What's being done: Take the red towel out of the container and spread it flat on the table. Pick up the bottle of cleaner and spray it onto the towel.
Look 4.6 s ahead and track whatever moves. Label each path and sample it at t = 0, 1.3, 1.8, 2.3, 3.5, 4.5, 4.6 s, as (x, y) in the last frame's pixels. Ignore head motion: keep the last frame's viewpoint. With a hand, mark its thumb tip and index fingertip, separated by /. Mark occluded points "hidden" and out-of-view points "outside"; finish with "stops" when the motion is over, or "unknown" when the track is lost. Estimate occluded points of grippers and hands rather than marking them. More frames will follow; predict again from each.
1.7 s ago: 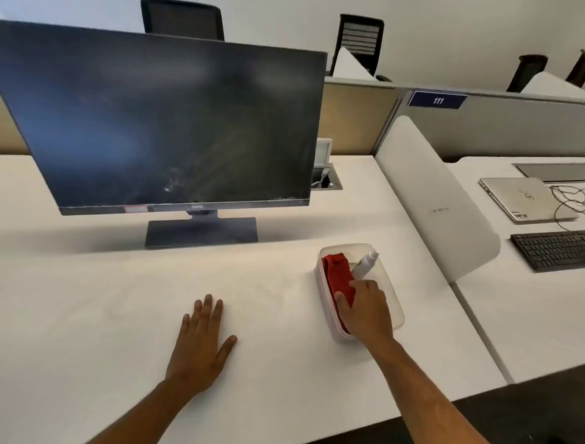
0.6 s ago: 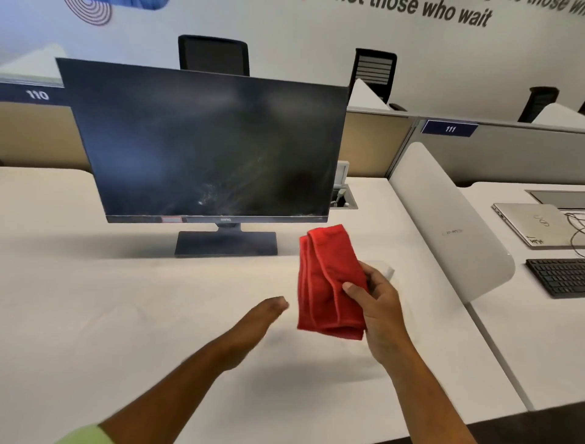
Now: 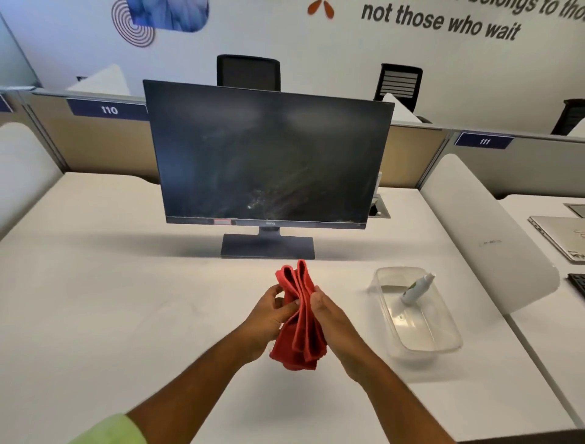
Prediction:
red towel: (299, 317) (268, 346) (272, 343) stops
small white spray bottle: (418, 288) (418, 288) (418, 288) (418, 289) (345, 284) (284, 329) (283, 331)
left hand: (305, 295)/(294, 282) (255, 344)/(248, 309) (272, 332)/(265, 300) (298, 333)/(289, 301) (324, 312)/(311, 276) (279, 343)/(284, 339) (279, 347)/(280, 337)
right hand: (312, 292)/(306, 283) (277, 344)/(282, 312) (300, 316)/(304, 294) (423, 281)/(437, 276) (357, 276)/(363, 270) (267, 312)/(267, 286) (265, 313)/(268, 288)

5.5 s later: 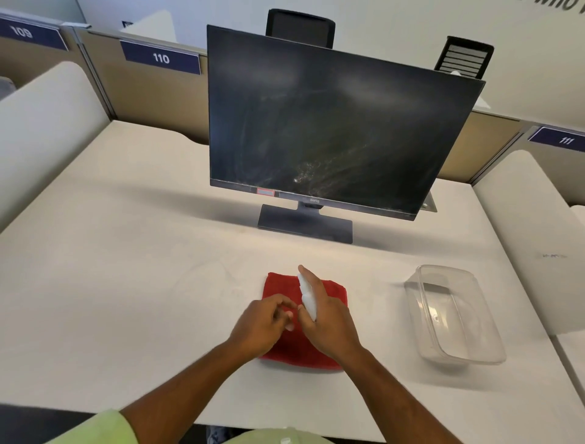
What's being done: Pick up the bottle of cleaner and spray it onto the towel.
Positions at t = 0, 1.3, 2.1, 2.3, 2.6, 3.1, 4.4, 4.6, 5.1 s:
small white spray bottle: (307, 296) (352, 301) (327, 333) (319, 333) (335, 345) (372, 334) (379, 266) stops
left hand: (287, 310)/(296, 306) (263, 331)/(266, 299) (263, 332)/(266, 299) (263, 332)/(266, 299) (262, 332)/(265, 300) (265, 330)/(263, 293) (270, 329)/(265, 288) (272, 325)/(264, 287) (272, 308)/(256, 288)
right hand: (296, 299)/(304, 264) (347, 308)/(348, 279) (325, 345)/(316, 304) (318, 344)/(308, 306) (333, 356)/(322, 319) (357, 339)/(372, 310) (387, 281)/(385, 256) (393, 289)/(394, 263) (339, 313)/(352, 298)

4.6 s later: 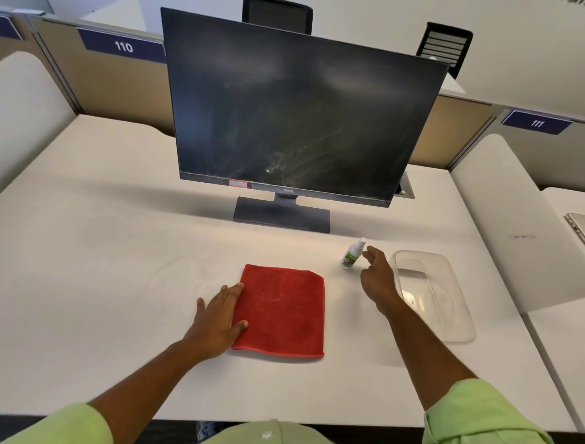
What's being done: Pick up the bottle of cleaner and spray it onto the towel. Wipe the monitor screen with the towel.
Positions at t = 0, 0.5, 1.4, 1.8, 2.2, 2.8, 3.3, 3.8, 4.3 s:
red towel: (281, 310) (282, 311) (270, 298) (283, 278) (285, 271) (268, 258) (272, 252) (266, 244) (258, 230)
left hand: (247, 317)/(239, 280) (247, 301)/(232, 282) (256, 266)/(257, 259) (223, 244)/(248, 255) (259, 267)/(259, 248) (235, 264)/(237, 247) (263, 277)/(269, 242) (264, 281)/(270, 236) (225, 255)/(223, 227)
right hand: (369, 276)/(370, 250) (316, 302)/(329, 287) (282, 281)/(284, 270) (292, 261)/(293, 253) (308, 261)/(312, 242) (284, 271)/(287, 253) (299, 234)/(272, 239) (282, 229)/(261, 233) (263, 217)/(260, 212)

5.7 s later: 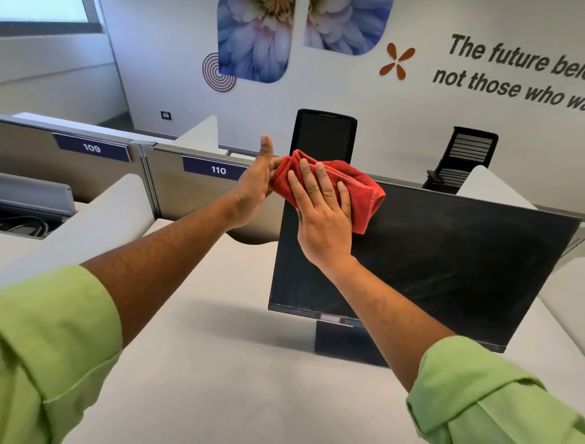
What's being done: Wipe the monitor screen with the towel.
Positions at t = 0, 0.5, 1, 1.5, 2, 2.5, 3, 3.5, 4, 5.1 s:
red towel: (329, 190) (323, 207) (307, 274) (307, 299) (340, 190) (305, 271) (316, 286) (352, 207) (327, 299) (354, 305)
left hand: (268, 140)/(298, 162) (263, 137)/(293, 162) (265, 137)/(292, 160) (286, 148)/(304, 162) (284, 148)/(301, 165) (284, 152)/(299, 165) (286, 155)/(302, 164) (283, 159)/(298, 167) (288, 158)/(300, 164) (356, 180)/(348, 171)
right hand: (303, 204)/(298, 170) (302, 229)/(290, 201) (298, 296)/(275, 272) (292, 326)/(278, 301) (313, 208)/(309, 177) (293, 294)/(271, 270) (309, 298)/(288, 277) (345, 225)/(328, 201) (327, 313)/(300, 296) (346, 322)/(328, 302)

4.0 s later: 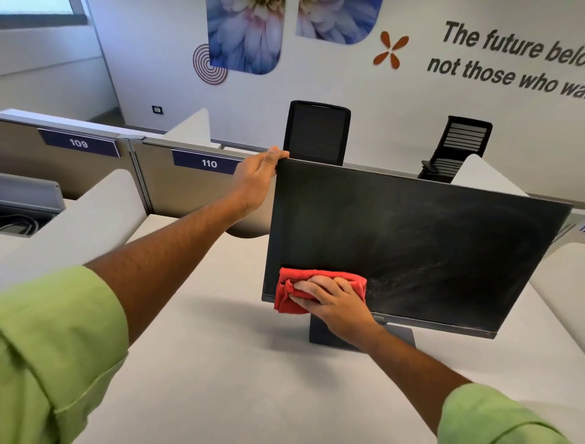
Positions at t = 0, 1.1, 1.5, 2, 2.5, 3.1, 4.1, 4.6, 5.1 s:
red towel: (320, 290) (346, 295) (425, 184) (369, 304) (444, 193) (389, 305) (411, 310) (503, 200) (449, 314)
left hand: (275, 149)/(289, 155) (344, 169)/(337, 161) (361, 186)/(341, 161) (352, 179)/(341, 162) (349, 177)/(342, 162) (369, 190)/(352, 164) (400, 197)/(373, 169) (399, 195)/(374, 168) (394, 196)/(374, 168)
right hand: (320, 304)/(293, 288) (339, 312)/(320, 292) (411, 196)/(408, 166) (358, 319)/(345, 303) (430, 204)/(423, 185) (381, 321)/(364, 310) (399, 324)/(386, 314) (493, 215)/(482, 199) (438, 337)/(428, 324)

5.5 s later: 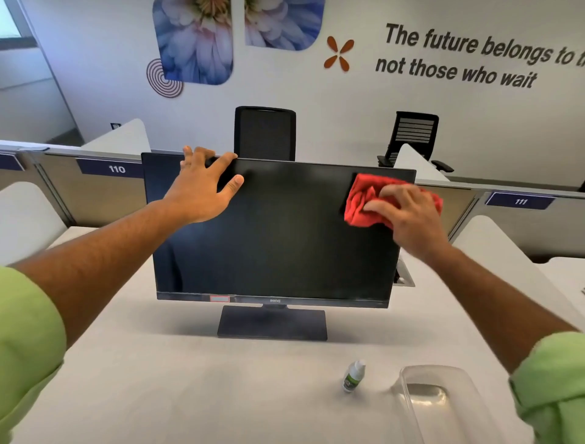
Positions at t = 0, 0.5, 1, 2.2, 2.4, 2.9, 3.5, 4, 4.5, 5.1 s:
red towel: (388, 201) (382, 240) (365, 294) (325, 319) (296, 318) (323, 306) (267, 315) (354, 308) (227, 313) (252, 311)
left hand: (240, 178)/(232, 155) (243, 176)/(235, 154) (241, 181)/(234, 155) (244, 176)/(229, 157) (242, 175)/(229, 157) (237, 177)/(226, 157) (240, 182)/(227, 158) (237, 180)/(225, 158) (228, 177)/(220, 154) (229, 181)/(223, 151)
right hand: (392, 214)/(372, 203) (388, 261)/(378, 242) (349, 292)/(379, 282) (330, 300)/(347, 308) (301, 303)/(323, 299) (332, 297)/(357, 299) (271, 302)/(296, 296) (359, 298)/(383, 304) (235, 297)/(258, 291) (255, 302)/(282, 296)

